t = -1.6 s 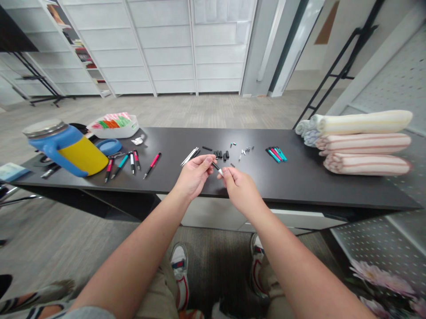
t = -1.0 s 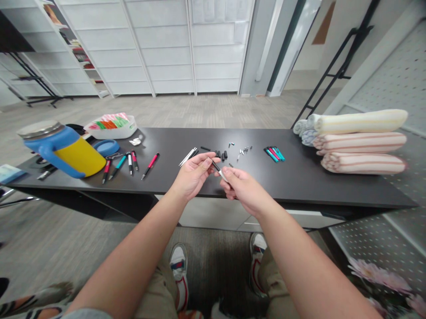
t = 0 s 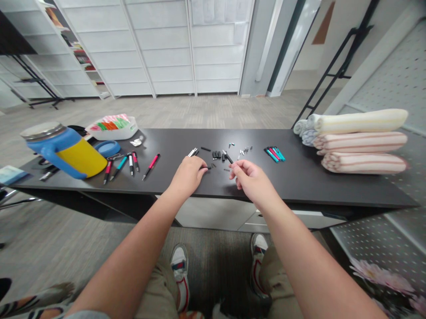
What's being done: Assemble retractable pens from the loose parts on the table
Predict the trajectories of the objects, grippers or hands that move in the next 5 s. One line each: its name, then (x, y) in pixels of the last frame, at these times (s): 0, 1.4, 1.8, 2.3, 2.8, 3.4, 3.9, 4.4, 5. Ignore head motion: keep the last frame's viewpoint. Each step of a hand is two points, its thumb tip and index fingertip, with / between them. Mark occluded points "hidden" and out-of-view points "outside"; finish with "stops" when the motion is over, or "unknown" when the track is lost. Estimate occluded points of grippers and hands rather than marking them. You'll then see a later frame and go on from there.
white pen with black grip: (232, 164) (223, 169) (223, 171) (224, 171) (222, 171) (222, 172) (215, 170) stops
left hand: (209, 170)/(208, 169) (210, 158)/(208, 154) (213, 161)/(208, 155) (215, 162)/(211, 154) (215, 162)/(212, 156) (216, 164)/(213, 156) (205, 154)/(209, 157) (211, 157)/(215, 164) (210, 160)/(215, 168)
right hand: (231, 165)/(230, 170) (223, 172)/(221, 175) (223, 174)/(221, 176) (223, 175)/(221, 177) (222, 175)/(220, 176) (220, 174)/(218, 176) (217, 175)/(215, 177) (221, 176)/(216, 182) (218, 173)/(214, 185)

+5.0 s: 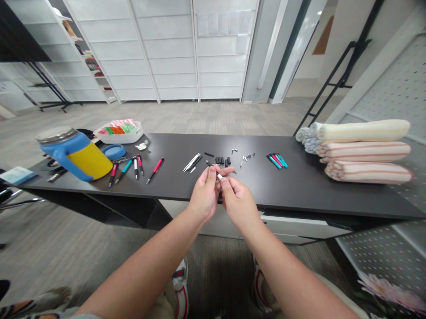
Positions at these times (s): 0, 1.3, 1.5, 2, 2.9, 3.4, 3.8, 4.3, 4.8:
white pen with black grip: (220, 176) (218, 181) (219, 182) (219, 181) (206, 171) (188, 162) (185, 163) (196, 171) (198, 171)
left hand: (215, 166)/(218, 174) (208, 165)/(214, 180) (208, 166)/(216, 182) (209, 169)/(220, 180) (195, 160)/(206, 163) (179, 150)/(188, 153) (186, 151)/(190, 157) (206, 168)/(206, 170) (208, 168)/(207, 172)
right hand: (222, 179)/(218, 190) (220, 183)/(219, 196) (220, 183)/(219, 196) (221, 182)/(219, 196) (219, 189)/(219, 186) (219, 192)/(217, 196) (224, 176)/(219, 169) (223, 171)/(218, 167) (224, 170)/(222, 169)

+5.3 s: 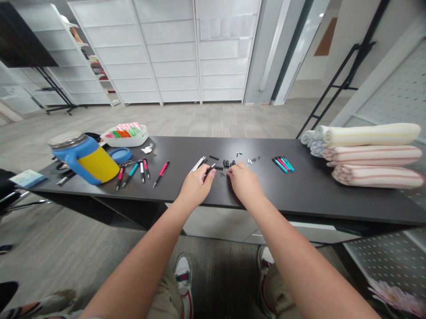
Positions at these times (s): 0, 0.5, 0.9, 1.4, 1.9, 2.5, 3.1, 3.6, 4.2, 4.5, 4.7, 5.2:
left hand: (214, 171)/(212, 175) (196, 158)/(205, 160) (195, 157)/(205, 163) (198, 157)/(206, 164) stops
right hand: (230, 173)/(229, 174) (230, 172)/(228, 169) (227, 178)/(226, 173) (228, 176)/(229, 175) (227, 177)/(229, 175) (228, 176)/(228, 179) (226, 179)/(224, 183) stops

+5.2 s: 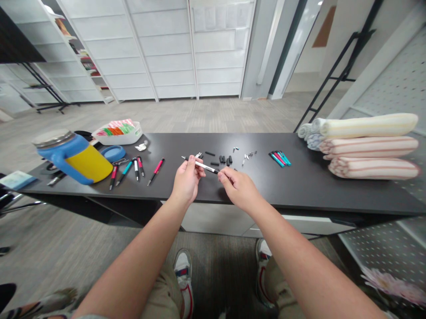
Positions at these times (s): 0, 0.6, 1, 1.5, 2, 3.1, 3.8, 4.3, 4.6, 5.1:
white pen with black grip: (202, 166) (250, 138) (272, 162) (271, 160) (271, 159) (272, 160) (199, 168) (172, 161) (174, 160) (170, 169)
left hand: (194, 155)/(201, 162) (202, 159)/(211, 164) (205, 164)/(209, 170) (161, 167)/(158, 165) (156, 167)/(153, 166) (207, 174)/(208, 175) (201, 159)/(205, 163) (171, 165)/(180, 162) (167, 171)/(178, 165) (180, 173)/(175, 165)
right hand: (219, 176)/(220, 182) (269, 153)/(260, 160) (278, 166)/(281, 171) (272, 166)/(277, 173) (271, 162)/(274, 166) (276, 165)/(280, 168) (225, 185)/(226, 185) (278, 164)/(280, 163) (279, 164)/(284, 160) (280, 164)/(284, 164)

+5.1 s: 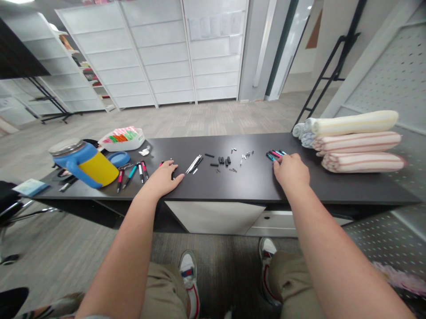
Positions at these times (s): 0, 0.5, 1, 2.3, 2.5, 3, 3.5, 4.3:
teal pen barrel: (273, 159) (240, 158) (209, 174) (204, 186) stops
left hand: (182, 174)/(177, 167) (196, 170)/(194, 155) (209, 179)/(209, 179) (209, 184)/(201, 190) (208, 184)/(201, 190) (208, 183)/(201, 190) (207, 181)/(201, 188) (208, 182)/(202, 187)
right hand: (275, 162)/(280, 163) (247, 164)/(248, 163) (232, 173)/(233, 173) (234, 171)/(236, 171) (236, 168)/(240, 168) (248, 164)/(248, 164) (242, 164)/(245, 161) (254, 144)/(253, 148)

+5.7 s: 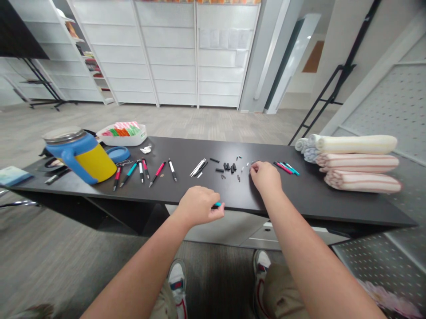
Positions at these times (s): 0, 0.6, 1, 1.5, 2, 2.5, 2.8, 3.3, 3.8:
teal pen barrel: (217, 205) (197, 179) (198, 178) (204, 185) (207, 180) (209, 181) (200, 169) (189, 169) (188, 171)
left hand: (220, 205)/(212, 207) (198, 180)/(195, 177) (199, 179)/(198, 179) (207, 186)/(207, 185) (210, 183)/(204, 184) (211, 184)/(208, 186) (202, 172)/(204, 177) (191, 172)/(191, 174) (190, 173)/(187, 175)
right hand: (254, 169)/(252, 169) (252, 168)/(250, 163) (247, 167)/(244, 164) (214, 185)/(214, 186) (217, 183)/(217, 184) (216, 183)/(209, 181) (229, 174)/(223, 168) (226, 177)/(222, 176) (224, 179)/(220, 177)

